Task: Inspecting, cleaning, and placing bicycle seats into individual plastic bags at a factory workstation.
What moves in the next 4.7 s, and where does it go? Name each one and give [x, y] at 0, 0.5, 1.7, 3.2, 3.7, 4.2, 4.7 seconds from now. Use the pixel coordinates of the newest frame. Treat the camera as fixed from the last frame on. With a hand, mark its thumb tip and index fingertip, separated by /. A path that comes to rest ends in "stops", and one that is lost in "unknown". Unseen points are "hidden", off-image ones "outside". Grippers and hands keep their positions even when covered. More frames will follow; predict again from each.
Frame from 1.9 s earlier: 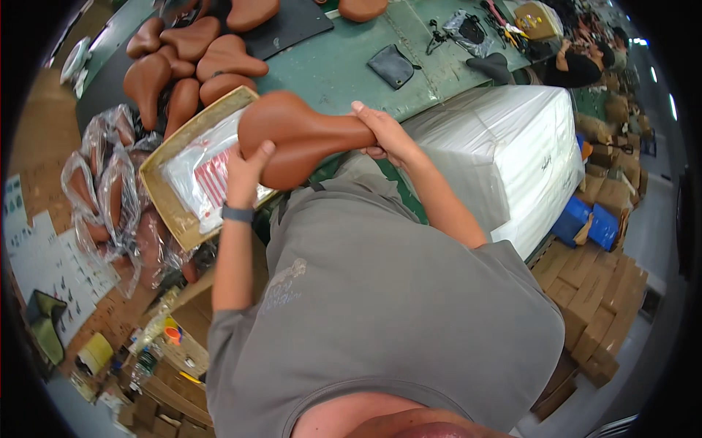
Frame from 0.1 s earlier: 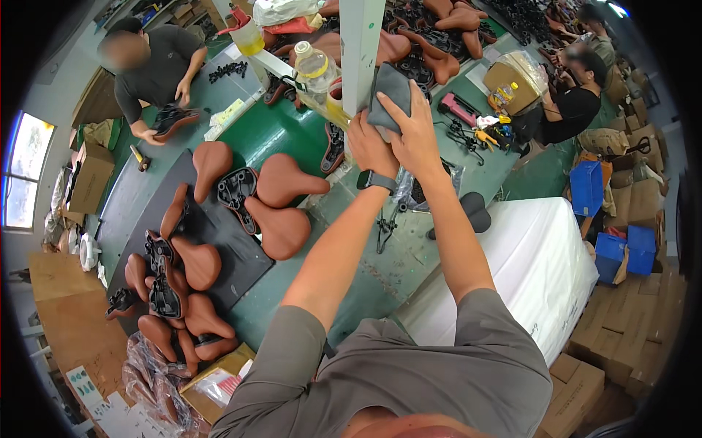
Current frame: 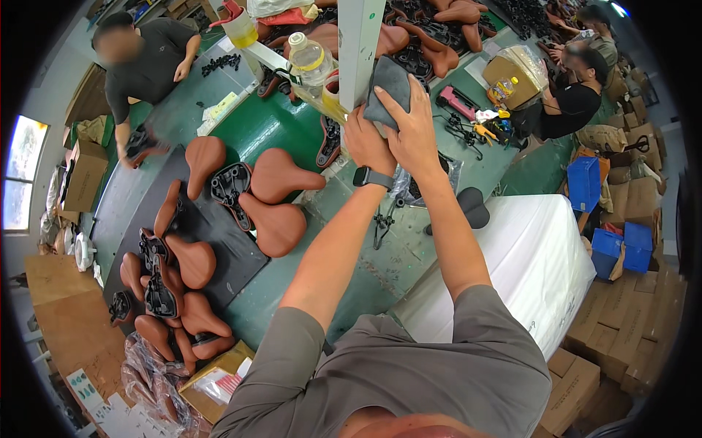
dark gray cloth: [388, 93] [387, 95] [339, 281] [303, 316] [284, 322] [297, 324] [286, 324]
brown bicycle seat: hidden hidden [294, 347] [309, 352] [304, 353] [297, 355] [297, 355]
left hand: [380, 119]/[366, 104] [379, 120]/[367, 107] [299, 361]/[290, 365] [317, 363]/[307, 360] [313, 363]/[311, 360] [306, 347]/[285, 342] [306, 346]/[287, 342]
right hand: [386, 120]/[379, 89] [385, 120]/[378, 88] [353, 272]/[337, 271] [309, 317]/[311, 314] [290, 327]/[290, 318] [298, 312]/[294, 315] [286, 325]/[294, 323]

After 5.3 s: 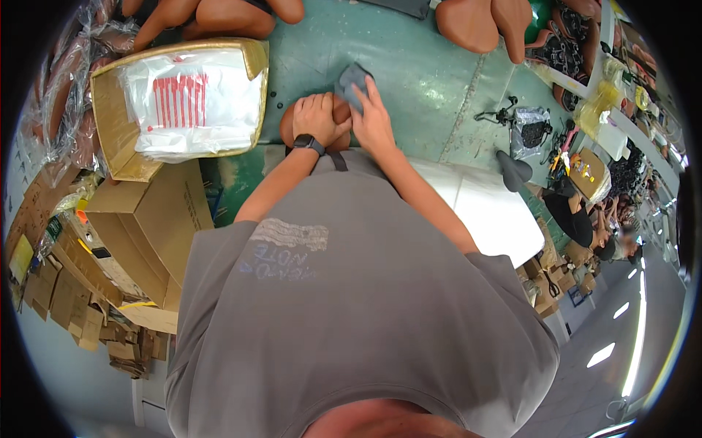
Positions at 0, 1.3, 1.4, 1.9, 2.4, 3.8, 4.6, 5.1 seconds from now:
dark gray cloth: [353, 85] [340, 127] [337, 126] [336, 126] [355, 127] [345, 52] [417, 49] [417, 49]
brown bicycle seat: [318, 120] [324, 116] [322, 115] [319, 114] [326, 116] [324, 108] [344, 137] [362, 136]
left hand: [348, 115]/[331, 94] [333, 99]/[330, 91] [330, 101]/[326, 93] [330, 98]/[326, 88] [320, 100]/[306, 84] [328, 117]/[315, 113] [283, 143]/[275, 129] [243, 91]/[246, 93]
right hand: [349, 103]/[362, 86] [344, 147]/[349, 120] [342, 150]/[342, 121] [343, 153]/[343, 126] [363, 152]/[366, 127] [338, 70]/[344, 51] [364, 137]/[385, 129] [350, 150]/[346, 148]

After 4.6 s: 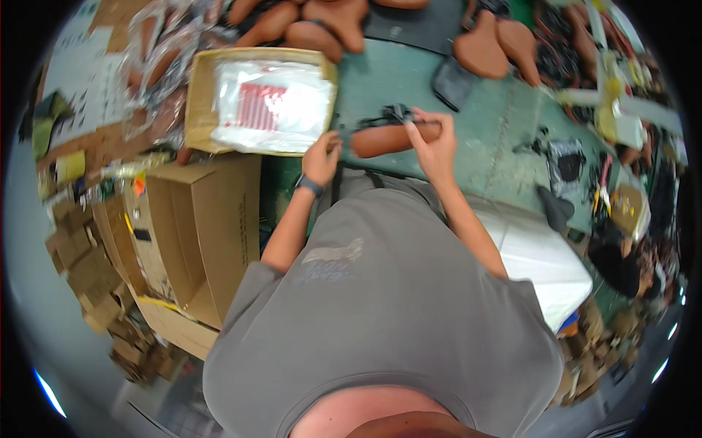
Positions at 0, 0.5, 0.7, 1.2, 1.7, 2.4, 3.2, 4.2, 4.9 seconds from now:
brown bicycle seat: [393, 135] [410, 156] [388, 137] [307, 119] [280, 88] [303, 79] [110, 73] [124, 58] [124, 58]
brown bicycle seat: [338, 18] [338, 18] [338, 18] [338, 18] [338, 18] [338, 18] [333, 15] [388, 161] [304, 120]
clear plastic bag: hidden [276, 99] [265, 107] [256, 102] [225, 85] [239, 70] [110, 67] [122, 52] [122, 52]
clear plastic bag: hidden hidden hidden hidden hidden hidden hidden [293, 102] [271, 98]
left hand: [341, 148]/[336, 136] [311, 110]/[314, 113] [284, 107]/[291, 110] [272, 94]/[278, 97] [198, 95]/[203, 89] [226, 91]/[226, 83] [112, 78]/[118, 73] [305, 104]/[310, 110] [256, 106]/[259, 106]
right hand: [408, 124]/[424, 119] [399, 163]/[396, 166] [369, 152]/[371, 154] [318, 148]/[325, 120] [281, 123]/[295, 97] [308, 119]/[323, 70] [341, 33]/[371, 15] [375, 172]/[369, 167] [315, 137]/[307, 113]

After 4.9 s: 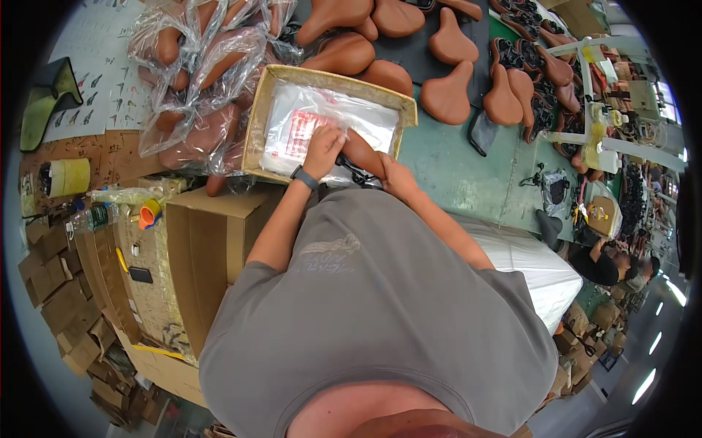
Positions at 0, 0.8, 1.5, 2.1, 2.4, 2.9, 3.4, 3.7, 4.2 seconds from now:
brown bicycle seat: [361, 157] [332, 136] [286, 41] [286, 47] stops
brown bicycle seat: [446, 96] [446, 96] [444, 98] [436, 174] [451, 155] [444, 160] [435, 177] [378, 140] [402, 106]
clear plastic bag: [324, 129] [323, 121] [279, 43] [282, 51] stops
clear plastic bag: hidden hidden hidden hidden hidden [321, 137] [325, 138] [314, 137] [314, 125]
left hand: [344, 138]/[344, 138] [332, 141]/[338, 138] [252, 60]/[235, 60] [411, 151]/[406, 146] [449, 164]/[445, 102] [381, 104]/[379, 107] [361, 146]/[363, 148] [348, 152]/[354, 153] [259, 121]/[265, 120]
right hand: [385, 175]/[379, 151] [354, 165]/[362, 137] [449, 66]/[476, 81] [436, 190]/[443, 194] [468, 185]/[424, 179] [472, 206]/[427, 203] [420, 216]/[434, 196] [373, 176]/[383, 156] [396, 166]/[384, 140]

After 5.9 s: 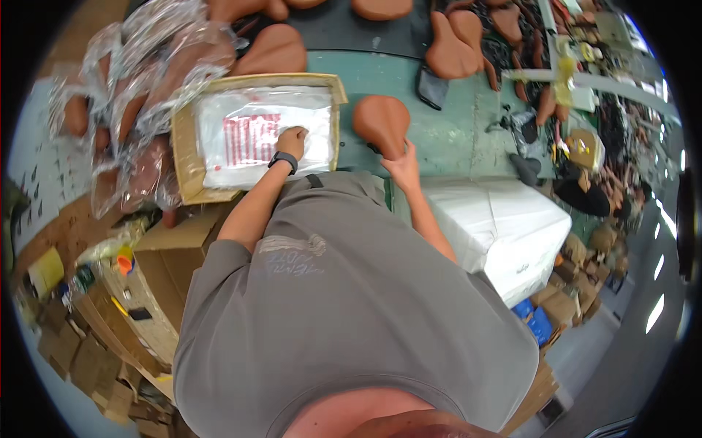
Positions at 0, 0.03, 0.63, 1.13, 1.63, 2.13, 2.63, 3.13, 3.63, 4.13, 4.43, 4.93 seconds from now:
brown bicycle seat: [382, 124] [382, 125] [305, 138] [194, 66] [119, 84] [124, 77] stops
brown bicycle seat: [272, 53] [272, 53] [272, 53] [272, 53] [291, 52] [408, 111] [383, 134] [273, 122] [293, 120] [80, 74] [76, 95] [78, 93]
brown bicycle seat: [381, 8] [381, 8] [381, 8] [381, 8] [381, 8] [381, 8] [381, 8] [381, 8] [381, 8] [381, 8] outside [371, 47]
clear plastic bag: [263, 134] [260, 136] [260, 129] [196, 59] [119, 81] [125, 74] stops
clear plastic bag: hidden hidden hidden hidden [267, 132] [258, 137] [261, 132] [240, 148] [248, 140] [81, 74] [76, 98] [79, 93]
left hand: [303, 132]/[302, 133] [298, 132]/[299, 134] [277, 125]/[282, 122] [221, 112]/[213, 98] [141, 114]/[114, 129] [317, 133]/[311, 133] [279, 135]/[286, 135] [235, 163]/[242, 157] [301, 211]/[296, 210] [74, 117]/[91, 109] [88, 125]/[77, 150] [254, 101]/[243, 86]
right hand: [385, 162]/[403, 139] [384, 163]/[400, 144] [329, 164]/[325, 128] [263, 133]/[249, 84] [300, 52]/[322, 34] [413, 140]/[433, 113] [379, 177]/[378, 158] [291, 158]/[286, 141] [321, 158]/[329, 105] [324, 28]/outside outside [370, 34]/[390, 22]

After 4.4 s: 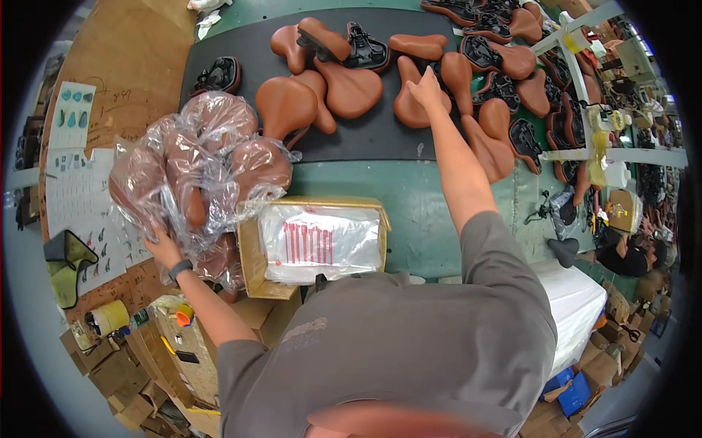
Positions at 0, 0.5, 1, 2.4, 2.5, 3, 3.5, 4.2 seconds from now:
brown bicycle seat: [138, 186] [150, 204] stops
brown bicycle seat: [417, 99] [410, 162] [426, 259] [333, 243] [343, 250] [344, 163] [143, 104] [134, 114]
clear plastic bag: [139, 188] [149, 205] stops
clear plastic bag: [319, 241] [319, 241] [320, 231] [302, 258] [302, 255] [339, 156] [153, 105] [141, 107]
left hand: [156, 221]/[144, 234] [308, 234]/[297, 221] [364, 234]/[360, 236] [280, 269]/[283, 265] [260, 275]/[262, 272] [318, 258]/[301, 229] [136, 112]/[132, 114] [143, 130]/[131, 115]
right hand: [404, 80]/[429, 64] [408, 153]/[425, 140] [420, 285]/[440, 275] [350, 285]/[348, 264] [357, 304]/[348, 283] [337, 244]/[350, 202] [225, 84]/[218, 70] [213, 51]/[214, 47]

